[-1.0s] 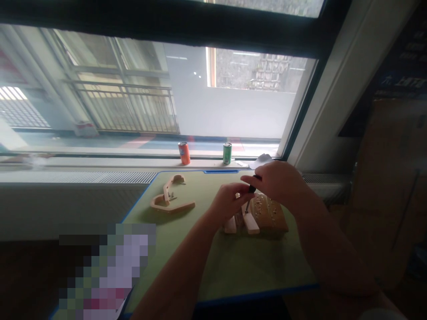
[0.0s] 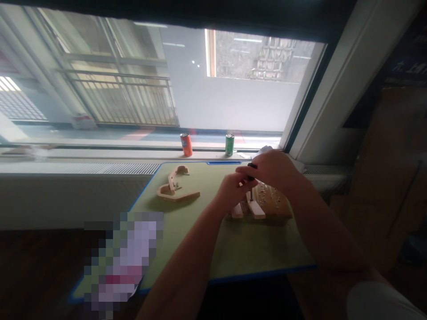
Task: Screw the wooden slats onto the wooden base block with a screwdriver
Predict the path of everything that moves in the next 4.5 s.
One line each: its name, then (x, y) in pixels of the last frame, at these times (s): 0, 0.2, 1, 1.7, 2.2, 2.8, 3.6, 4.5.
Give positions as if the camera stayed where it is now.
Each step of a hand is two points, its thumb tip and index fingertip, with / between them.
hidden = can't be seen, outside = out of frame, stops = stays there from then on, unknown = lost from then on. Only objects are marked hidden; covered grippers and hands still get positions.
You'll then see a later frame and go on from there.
right hand: (243, 169)/(257, 170) (252, 173)/(247, 167) (252, 174)/(251, 169) (254, 171)/(246, 161) (254, 176)/(250, 169) (252, 178)/(251, 175) (258, 174)/(251, 168) (250, 181)/(251, 177)

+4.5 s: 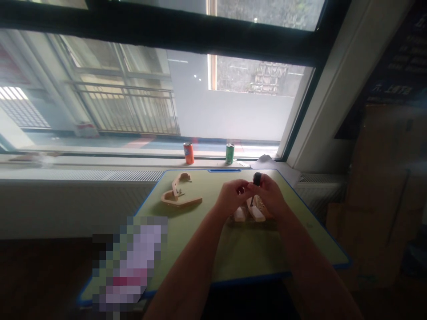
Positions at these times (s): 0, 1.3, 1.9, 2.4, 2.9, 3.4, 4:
left hand: (255, 192)/(252, 187) (256, 192)/(251, 194) (257, 196)/(251, 196) (255, 192)/(256, 190) (254, 192)/(252, 193) (253, 191)/(247, 196) (252, 191)/(247, 196)
right hand: (250, 186)/(251, 183) (252, 183)/(249, 177) (246, 176)/(240, 175) (259, 165)/(257, 161) (254, 178)/(248, 177) (252, 181)/(246, 178) (252, 181)/(248, 181)

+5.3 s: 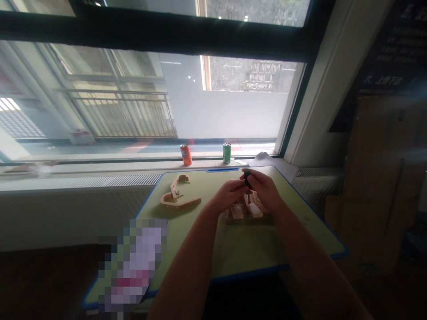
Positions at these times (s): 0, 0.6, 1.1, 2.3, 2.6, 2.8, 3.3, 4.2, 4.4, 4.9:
right hand: (249, 178)/(243, 170) (253, 178)/(248, 167) (251, 180)/(249, 170) (247, 183)/(251, 180) (251, 181)/(248, 173) (247, 183)/(248, 176) (249, 183)/(251, 177) (249, 183)/(248, 175) (249, 182)/(247, 172) (244, 180)/(247, 176)

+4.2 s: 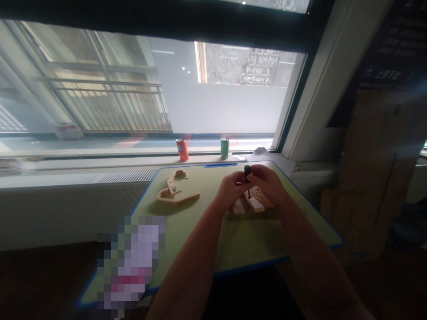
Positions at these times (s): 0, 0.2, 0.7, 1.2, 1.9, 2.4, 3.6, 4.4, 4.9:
black-handled screwdriver: (248, 178) (251, 180) (248, 177) (246, 174) (248, 177) (248, 178) hidden (261, 180) (264, 186)
left hand: (253, 185)/(253, 180) (254, 185)/(256, 183) (250, 184)/(249, 182) (251, 184)/(253, 180) (252, 186)/(255, 183) (251, 186)/(250, 184) (231, 172)/(226, 168) (232, 188)/(231, 187) (233, 187)/(233, 185)

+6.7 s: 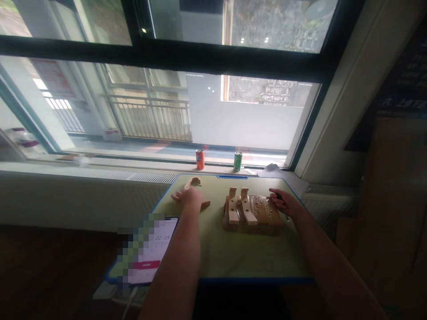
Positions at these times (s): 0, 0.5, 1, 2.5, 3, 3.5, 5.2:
black-handled screwdriver: (278, 197) (252, 186) (232, 195) hidden hidden hidden (274, 199)
curved wooden slat: (189, 185) (184, 185) (190, 188) (260, 203) (258, 206) stops
left hand: (199, 191)/(193, 191) (200, 197)/(197, 193) (199, 191)/(202, 189) (231, 185)/(234, 192) (232, 184)/(236, 193) (231, 184)/(235, 193) (219, 191)/(220, 195)
right hand: (270, 189)/(275, 194) (244, 181)/(244, 181) (223, 187)/(223, 186) (258, 203)/(265, 214) (256, 206)/(258, 212) (258, 204)/(268, 214) (271, 189)/(270, 187)

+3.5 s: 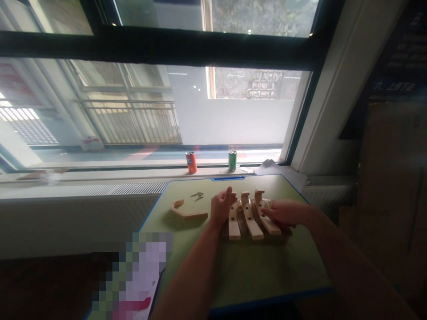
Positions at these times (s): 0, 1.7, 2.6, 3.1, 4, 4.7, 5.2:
black-handled screwdriver: hidden (278, 201) (281, 204) (286, 206) hidden hidden hidden
small metal screw: hidden hidden hidden (216, 169) (254, 185) (260, 207) (259, 208)
left hand: (229, 190)/(235, 199) (216, 197)/(217, 202) (213, 198)/(214, 195) (217, 173)/(215, 165) (254, 189)/(258, 180) (252, 209)/(257, 218) (255, 214)/(259, 213)
right hand: (262, 210)/(274, 220) (274, 190)/(271, 187) (274, 194)/(272, 190) (274, 196)/(272, 195) (261, 186)/(254, 184) (262, 204)/(260, 207) (261, 204)/(259, 208)

